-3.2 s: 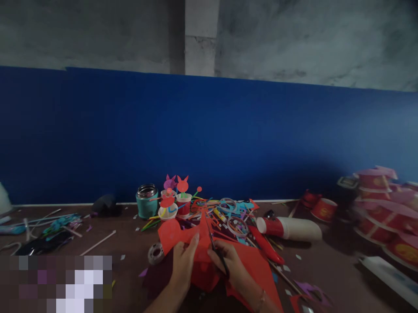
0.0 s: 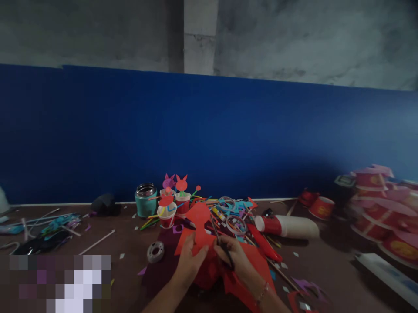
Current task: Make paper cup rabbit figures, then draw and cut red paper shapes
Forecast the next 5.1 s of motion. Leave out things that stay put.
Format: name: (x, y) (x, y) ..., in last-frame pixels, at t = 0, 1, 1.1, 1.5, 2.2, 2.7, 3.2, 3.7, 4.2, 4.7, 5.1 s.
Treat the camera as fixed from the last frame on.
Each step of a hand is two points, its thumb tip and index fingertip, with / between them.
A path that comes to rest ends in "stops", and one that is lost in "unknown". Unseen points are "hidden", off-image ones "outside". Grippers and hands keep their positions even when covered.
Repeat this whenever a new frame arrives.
black-handled scissors: (221, 243) (217, 252) (217, 252) (217, 252) (217, 253) stops
large red paper piece: (202, 237) (202, 231) (204, 232) (208, 234) (209, 234) (210, 235) (211, 235) (211, 236) (212, 237) (214, 239) (216, 239)
left hand: (208, 245)/(204, 235) (197, 234)/(194, 241) (200, 235)/(197, 243) (202, 237)/(200, 244) (202, 237)/(199, 245) (202, 237)/(198, 244) (202, 237)/(198, 246) (202, 238)/(197, 246) (204, 239)/(198, 246) (205, 242)/(198, 246) (206, 244)/(199, 248)
right hand: (211, 246)/(217, 252) (212, 266)/(212, 264) (211, 265)/(212, 265) (211, 265)/(213, 267) (212, 261)/(216, 268) (212, 261)/(218, 269) (212, 263)/(217, 270) (211, 262)/(219, 269) (211, 263)/(219, 270) (212, 264)/(217, 270) (213, 267)/(217, 271)

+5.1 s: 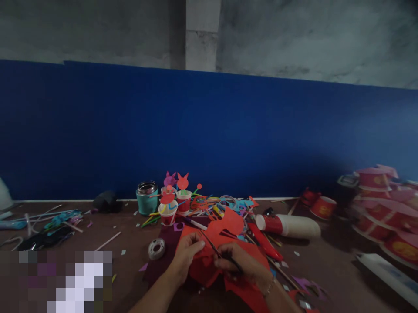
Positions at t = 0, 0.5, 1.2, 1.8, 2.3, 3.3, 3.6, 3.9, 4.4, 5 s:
black-handled scissors: (219, 254) (221, 257) (224, 259) (225, 243) (223, 246) (215, 251) stops
large red paper piece: (217, 237) (222, 240) (225, 242) (217, 237) (215, 241) (194, 236) stops
left hand: (206, 242)/(200, 246) (206, 246)/(202, 249) (205, 251)/(204, 250) (210, 248)/(204, 252) (209, 245)/(207, 244) (201, 232)/(199, 248) stops
right hand: (214, 265)/(217, 268) (217, 268)/(222, 269) (222, 274)/(223, 275) (214, 239)/(224, 247) (215, 252)/(221, 254) (202, 252)/(204, 255) (202, 248)/(205, 254) (202, 250)/(208, 255) stops

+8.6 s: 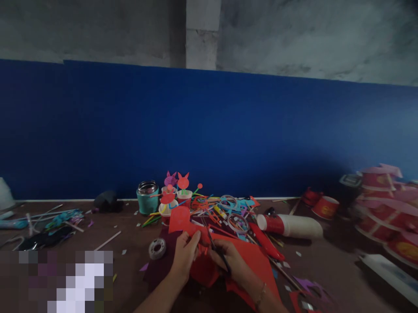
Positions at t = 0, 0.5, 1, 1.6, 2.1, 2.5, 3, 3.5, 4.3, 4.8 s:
large red paper piece: (195, 235) (195, 232) (195, 231) (197, 229) stops

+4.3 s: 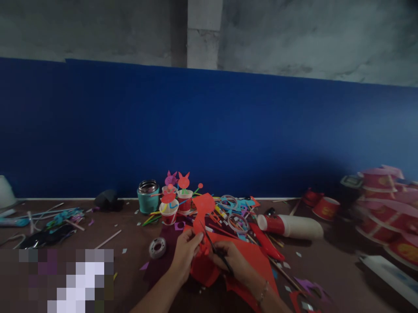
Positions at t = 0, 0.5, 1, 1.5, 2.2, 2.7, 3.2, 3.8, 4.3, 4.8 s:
large red paper piece: (201, 226) (199, 226) (198, 226) (198, 226) (199, 226) (203, 226) (207, 226) (211, 228) (214, 229) (218, 234)

